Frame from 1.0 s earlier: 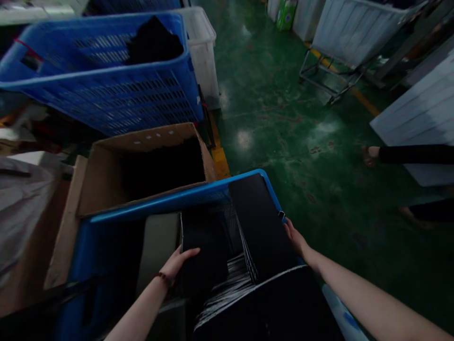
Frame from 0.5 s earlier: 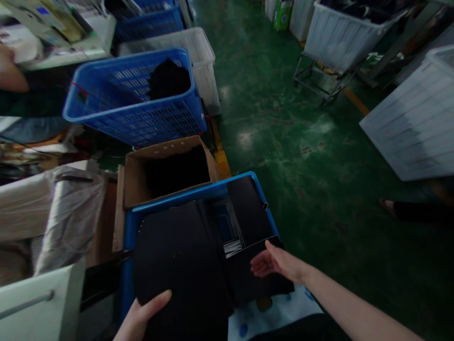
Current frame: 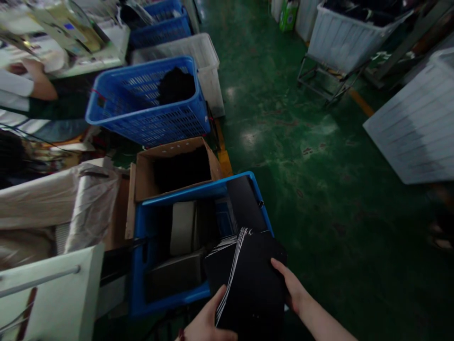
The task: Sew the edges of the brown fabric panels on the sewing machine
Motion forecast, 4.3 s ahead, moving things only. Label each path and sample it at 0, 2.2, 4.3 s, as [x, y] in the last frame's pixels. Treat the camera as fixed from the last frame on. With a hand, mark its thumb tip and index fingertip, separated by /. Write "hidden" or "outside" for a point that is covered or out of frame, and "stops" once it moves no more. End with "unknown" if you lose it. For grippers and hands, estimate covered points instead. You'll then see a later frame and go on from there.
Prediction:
stack of black panels: [253, 284] [248, 265] [248, 265]
stack of black panels: [245, 205] [244, 205] [227, 249]
left hand: [232, 326]/[230, 277] [232, 206]/[230, 204] unknown
right hand: [273, 255]/[264, 258] [255, 194]/[264, 187] unknown

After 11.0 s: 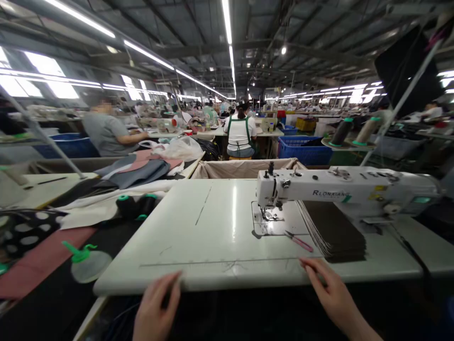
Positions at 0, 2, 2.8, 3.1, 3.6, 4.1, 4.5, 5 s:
brown fabric panel: [334, 224] [285, 245] [249, 248] [256, 244] stops
pink thread snips: [299, 242] hidden [269, 233] [274, 234] stops
left hand: [173, 275]/[170, 259] [291, 267]/[298, 243] [255, 247]/[257, 228] [263, 243]/[265, 223] [263, 244]/[265, 220] [263, 243]/[265, 220] [263, 243]/[266, 220] [261, 239]/[265, 221]
right hand: [307, 273]/[298, 259] [288, 270]/[278, 267] [272, 234]/[262, 218] [278, 233]/[267, 221] stops

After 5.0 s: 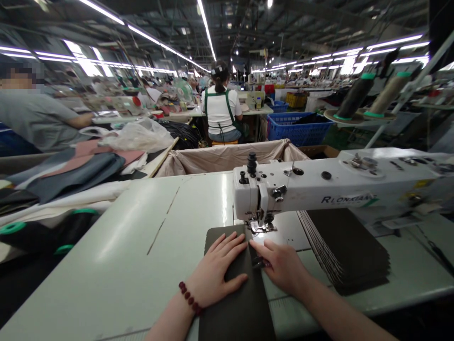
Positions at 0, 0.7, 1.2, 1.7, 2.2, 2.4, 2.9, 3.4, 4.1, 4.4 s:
brown fabric panel: [234, 282] [232, 267] [230, 251] [230, 229] [225, 214] [224, 210] [220, 202] [222, 203] [224, 204] [205, 242]
left hand: [244, 277]/[250, 245] [241, 273]/[248, 245] [241, 273]/[248, 245] [241, 271]/[246, 244] [241, 269]/[245, 240] [241, 266]/[244, 238] [243, 263]/[241, 231] unknown

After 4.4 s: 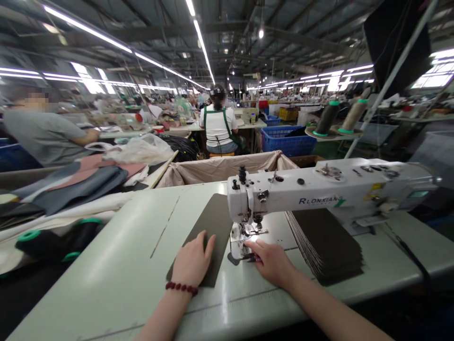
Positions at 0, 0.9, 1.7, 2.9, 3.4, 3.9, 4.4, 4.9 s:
brown fabric panel: [205, 237] [198, 303] [199, 299] [115, 263] [118, 259] stops
brown fabric panel: [328, 236] [328, 236] [328, 236] [326, 236] [326, 235] [253, 286] [229, 290] [228, 282]
pink thread snips: [253, 257] [294, 308] [276, 310] [339, 268] [339, 272] [292, 267] [252, 262] [250, 261]
left hand: [215, 240]/[209, 230] [257, 324]/[258, 294] [262, 302]/[263, 308] [149, 236]/[139, 229] [156, 225]/[141, 225] [263, 321]/[272, 286] [237, 280]/[239, 251] [240, 265]/[241, 240]
right hand: [259, 259]/[246, 245] [291, 312]/[297, 319] [281, 317]/[284, 326] [339, 267]/[329, 248] [349, 280]/[328, 261] outside [256, 262]/[243, 246] [256, 261]/[242, 244]

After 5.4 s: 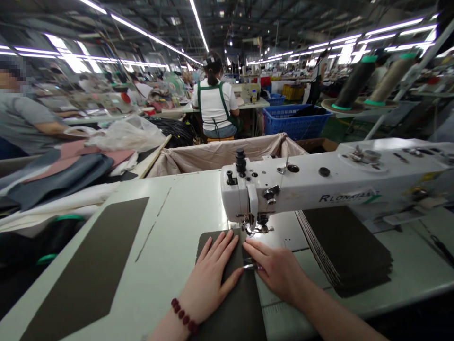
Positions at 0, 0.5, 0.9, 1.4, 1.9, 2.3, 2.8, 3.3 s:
brown fabric panel: [227, 288] [228, 286] [228, 287] [227, 288] [227, 289] [227, 281] [226, 268] [224, 253]

